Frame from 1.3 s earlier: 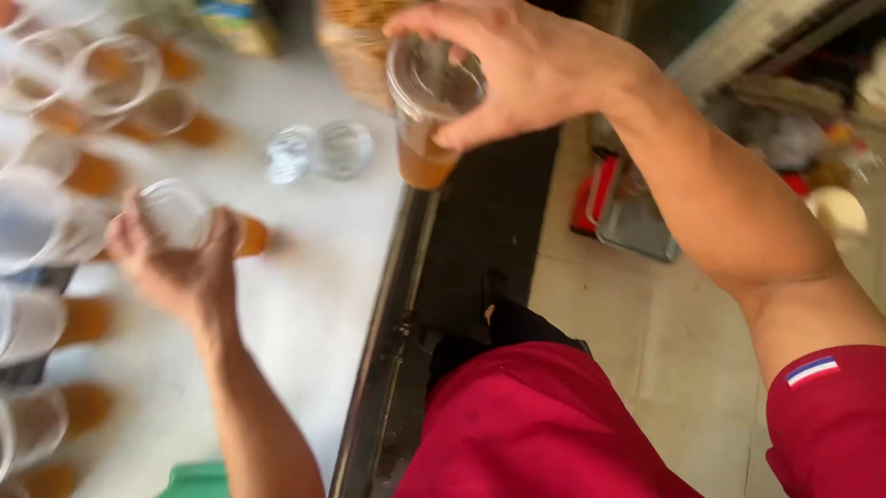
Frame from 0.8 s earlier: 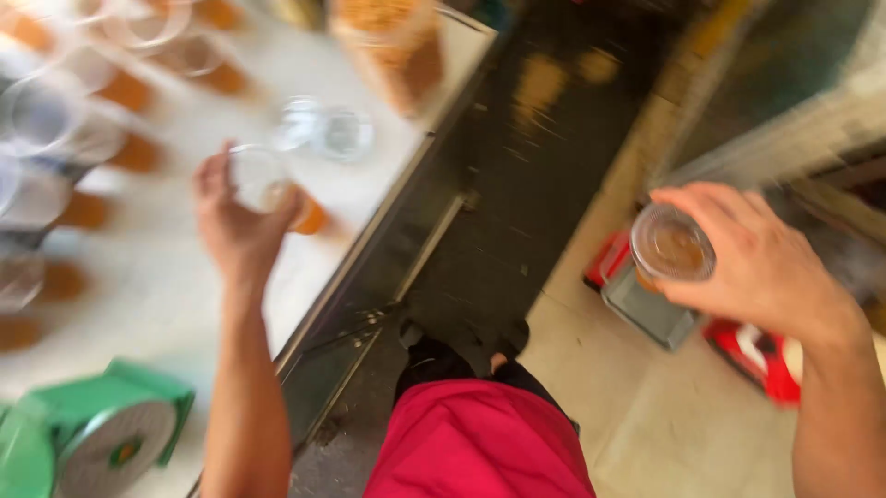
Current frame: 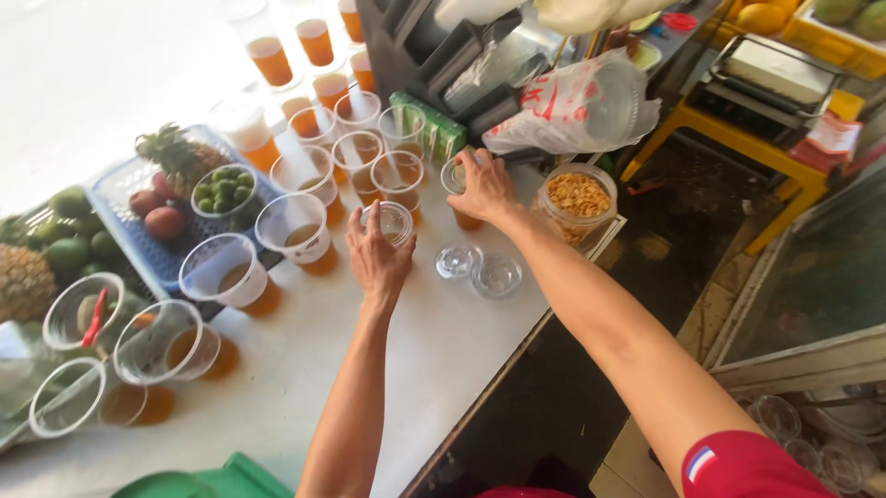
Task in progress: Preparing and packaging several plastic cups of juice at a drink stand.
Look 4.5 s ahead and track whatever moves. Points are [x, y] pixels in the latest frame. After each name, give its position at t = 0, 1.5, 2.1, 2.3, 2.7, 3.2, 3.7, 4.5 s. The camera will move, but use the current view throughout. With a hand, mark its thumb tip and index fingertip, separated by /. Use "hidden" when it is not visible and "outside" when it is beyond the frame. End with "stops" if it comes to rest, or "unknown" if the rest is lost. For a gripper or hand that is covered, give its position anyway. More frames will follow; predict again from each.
slim lidded cup of juice: [465, 194] [486, 175] stops
slim lidded cup of juice: [388, 225] [407, 216] stops
stack of wide clear lids: hidden [659, 116] [608, 202] [514, 273] [380, 344] [321, 403] [320, 440] [302, 429]
wide clear plastic lid: hidden hidden hidden hidden hidden [320, 343] [383, 315] [299, 292]
left hand: [415, 238]/[378, 201] [636, 162]/[614, 143] [578, 202]/[580, 160] [498, 285]/[475, 231] [347, 369]/[357, 309] [294, 421]/[299, 361] [259, 495]/[321, 370] [270, 487]/[315, 362]
right hand: [454, 197]/[460, 160] [661, 124]/[671, 74] [624, 167]/[614, 136] [540, 248]/[531, 227] [411, 380]/[403, 369] [348, 349]/[364, 340] [381, 244]/[408, 270] [333, 346]/[257, 301]

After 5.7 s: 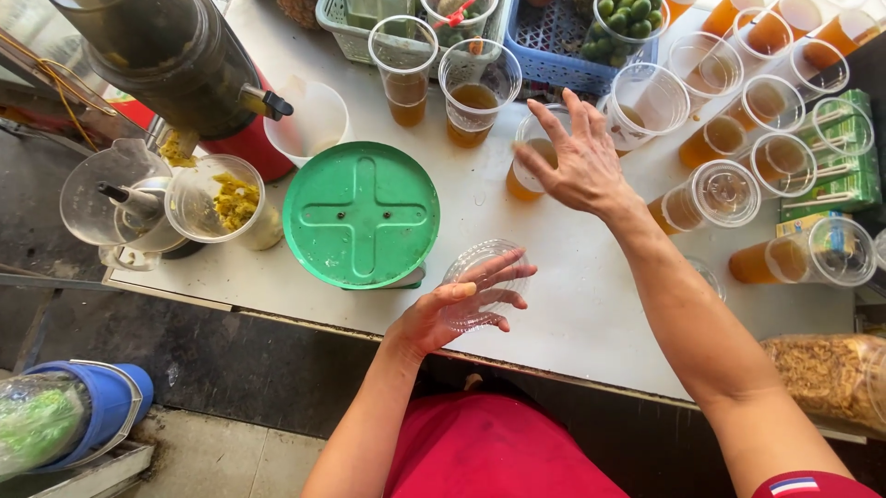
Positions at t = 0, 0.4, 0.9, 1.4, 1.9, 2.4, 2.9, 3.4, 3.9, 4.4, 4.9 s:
slim lidded cup of juice: [803, 256] [803, 256] [803, 256] [803, 256] [803, 256] [803, 256] [803, 256] [803, 256] [803, 256] [803, 256] outside
wide plastic cup of juice: [537, 152] [541, 151] [552, 147] [581, 198] outside outside outside outside stops
stack of wide clear lids: [483, 284] [477, 288] [465, 295] [489, 316] [697, 484] outside outside outside [804, 444] [606, 283] [667, 327]
wide clear plastic lid: [548, 137] [551, 134] [566, 130] [594, 189] outside outside outside outside stops
left hand: [464, 288]/[520, 253] [459, 293]/[516, 259] [443, 293]/[508, 267] [472, 306]/[534, 299] [724, 473]/[713, 478] outside outside outside [826, 429]/[794, 384] [608, 259]/[624, 237] [675, 309]/[679, 292]
right hand: [514, 167]/[533, 103] [526, 147]/[533, 105] [543, 120]/[553, 87] [567, 227]/[591, 141] outside outside outside outside [753, 478]/[804, 467] [819, 242]/outside [864, 293]/outside

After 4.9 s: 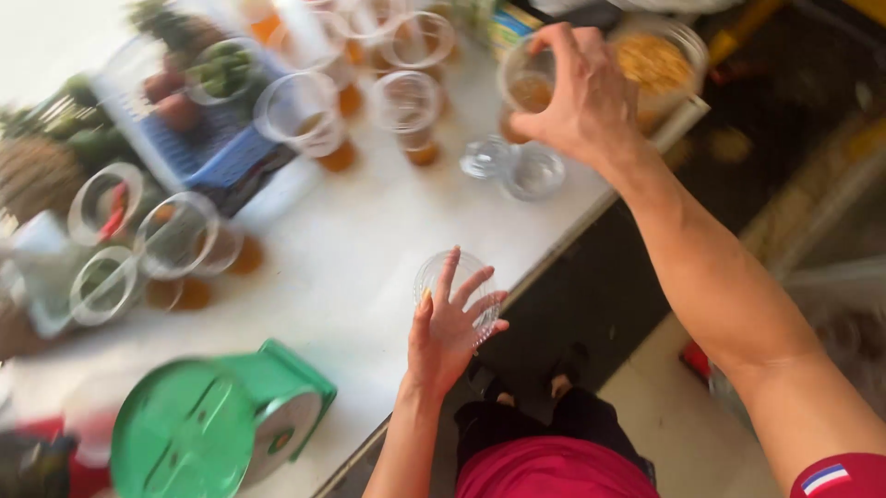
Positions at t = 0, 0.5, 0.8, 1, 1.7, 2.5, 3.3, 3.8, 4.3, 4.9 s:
slim lidded cup of juice: [529, 86] [813, 323] [863, 396] [867, 394] outside stops
slim lidded cup of juice: [410, 116] [410, 116] [410, 116] [410, 116] [410, 116] [410, 116] [611, 152] [760, 339] [771, 323] [780, 304]
stack of wide clear lids: [455, 295] [665, 284] [776, 311] [763, 325] [727, 316] [436, 281] [522, 258] [675, 297] [620, 307] [640, 271]
left hand: [424, 299]/[450, 250] [682, 268]/[662, 254] [803, 291]/[765, 293] [784, 301]/[751, 310] [747, 292]/[717, 299] [410, 283]/[442, 234] [503, 257]/[531, 226] [702, 274]/[677, 283] [643, 301]/[621, 301] [655, 248]/[644, 261]
right hand: [520, 123]/[539, 51] [749, 336]/[797, 315] [804, 387]/[863, 401] [808, 387]/[869, 403] [789, 385]/[874, 411] [442, 137]/[460, 78] [571, 180]/[628, 109] [725, 342]/[788, 324] [737, 336]/[797, 316] [711, 298]/[768, 282]

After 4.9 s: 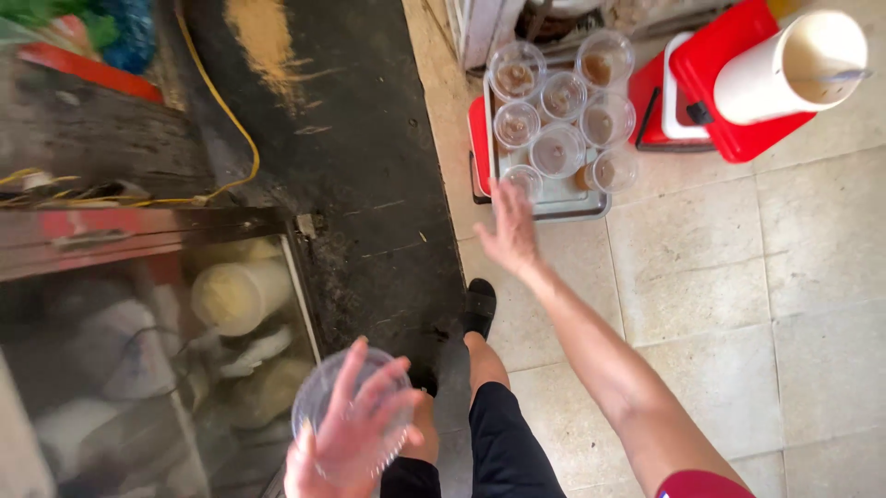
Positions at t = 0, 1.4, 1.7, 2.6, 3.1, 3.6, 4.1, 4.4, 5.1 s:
stack of wide clear lids: [352, 409] outside outside outside outside outside outside outside outside
small clear plastic lid: hidden [30, 461] [27, 466] outside outside outside outside outside outside
left hand: [321, 414]/[364, 347] outside outside outside outside outside outside outside outside
right hand: [476, 231]/[494, 180] [58, 473]/[30, 438] [73, 487]/[74, 466] outside outside outside outside outside outside

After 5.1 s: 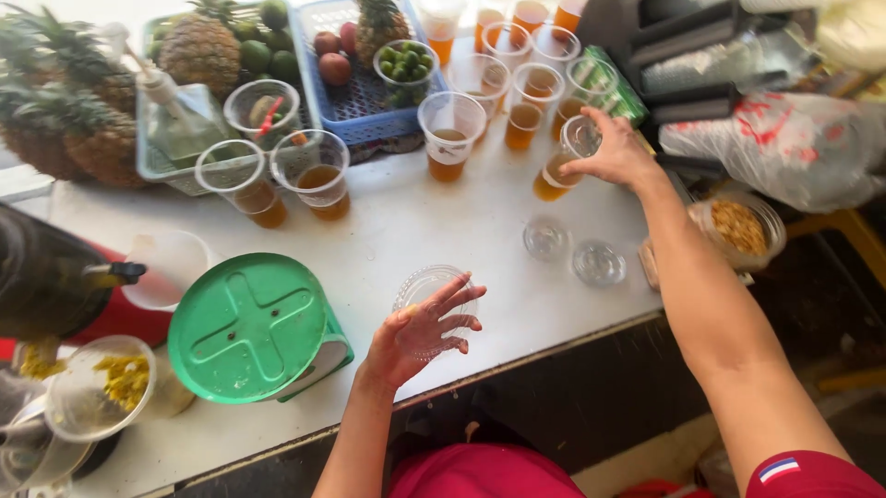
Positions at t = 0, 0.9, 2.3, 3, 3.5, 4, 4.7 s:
slim plastic cup of juice: [568, 156] outside outside hidden hidden hidden hidden
stack of wide clear lids: [436, 307] [759, 486] [742, 484] [527, 293] [473, 203] [388, 221] [413, 180]
small clear plastic lid: [583, 137] outside outside hidden hidden hidden hidden
left hand: [407, 311]/[471, 277] [775, 470]/[772, 491] [767, 459]/[734, 483] [510, 263]/[556, 261] [455, 186]/[449, 180] [361, 216]/[380, 192] [400, 187]/[440, 167]
right hand: [566, 178]/[586, 110] outside outside [648, 279]/[660, 251] [505, 211]/[500, 207] [487, 129]/[479, 143] [459, 211]/[405, 130]

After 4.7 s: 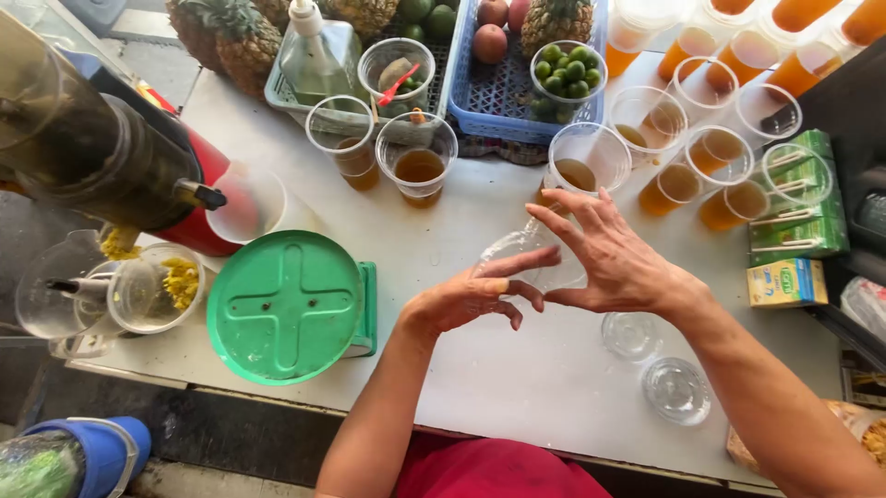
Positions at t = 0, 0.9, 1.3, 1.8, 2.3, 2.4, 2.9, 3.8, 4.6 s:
wide printed cup of juice: [581, 166] [546, 188] [535, 189] [532, 189] [541, 204] [540, 205] [567, 220] [572, 214] [572, 214]
stack of wide clear lids: [512, 266] [475, 271] [510, 257] [531, 259] [510, 266] [508, 273] [495, 289] [519, 235] [395, 130]
wide clear plastic lid: [561, 249] [560, 174] [546, 177] [545, 180] [550, 195] [548, 195] [573, 215] [579, 209] [579, 209]
left hand: [494, 282]/[547, 252] [456, 272]/[512, 240] [531, 292]/[504, 221] [551, 300]/[519, 210] [529, 305]/[505, 229] [526, 307]/[507, 236] [493, 264]/[502, 266] [491, 204]/[505, 209] [408, 198]/[368, 193]
right hand: [544, 301]/[529, 204] [554, 218]/[535, 131] [528, 230]/[525, 143] [522, 203]/[519, 157] [534, 240]/[523, 156] [542, 246]/[522, 156] [567, 258]/[561, 168] [591, 209]/[582, 188] [382, 186]/[380, 97]

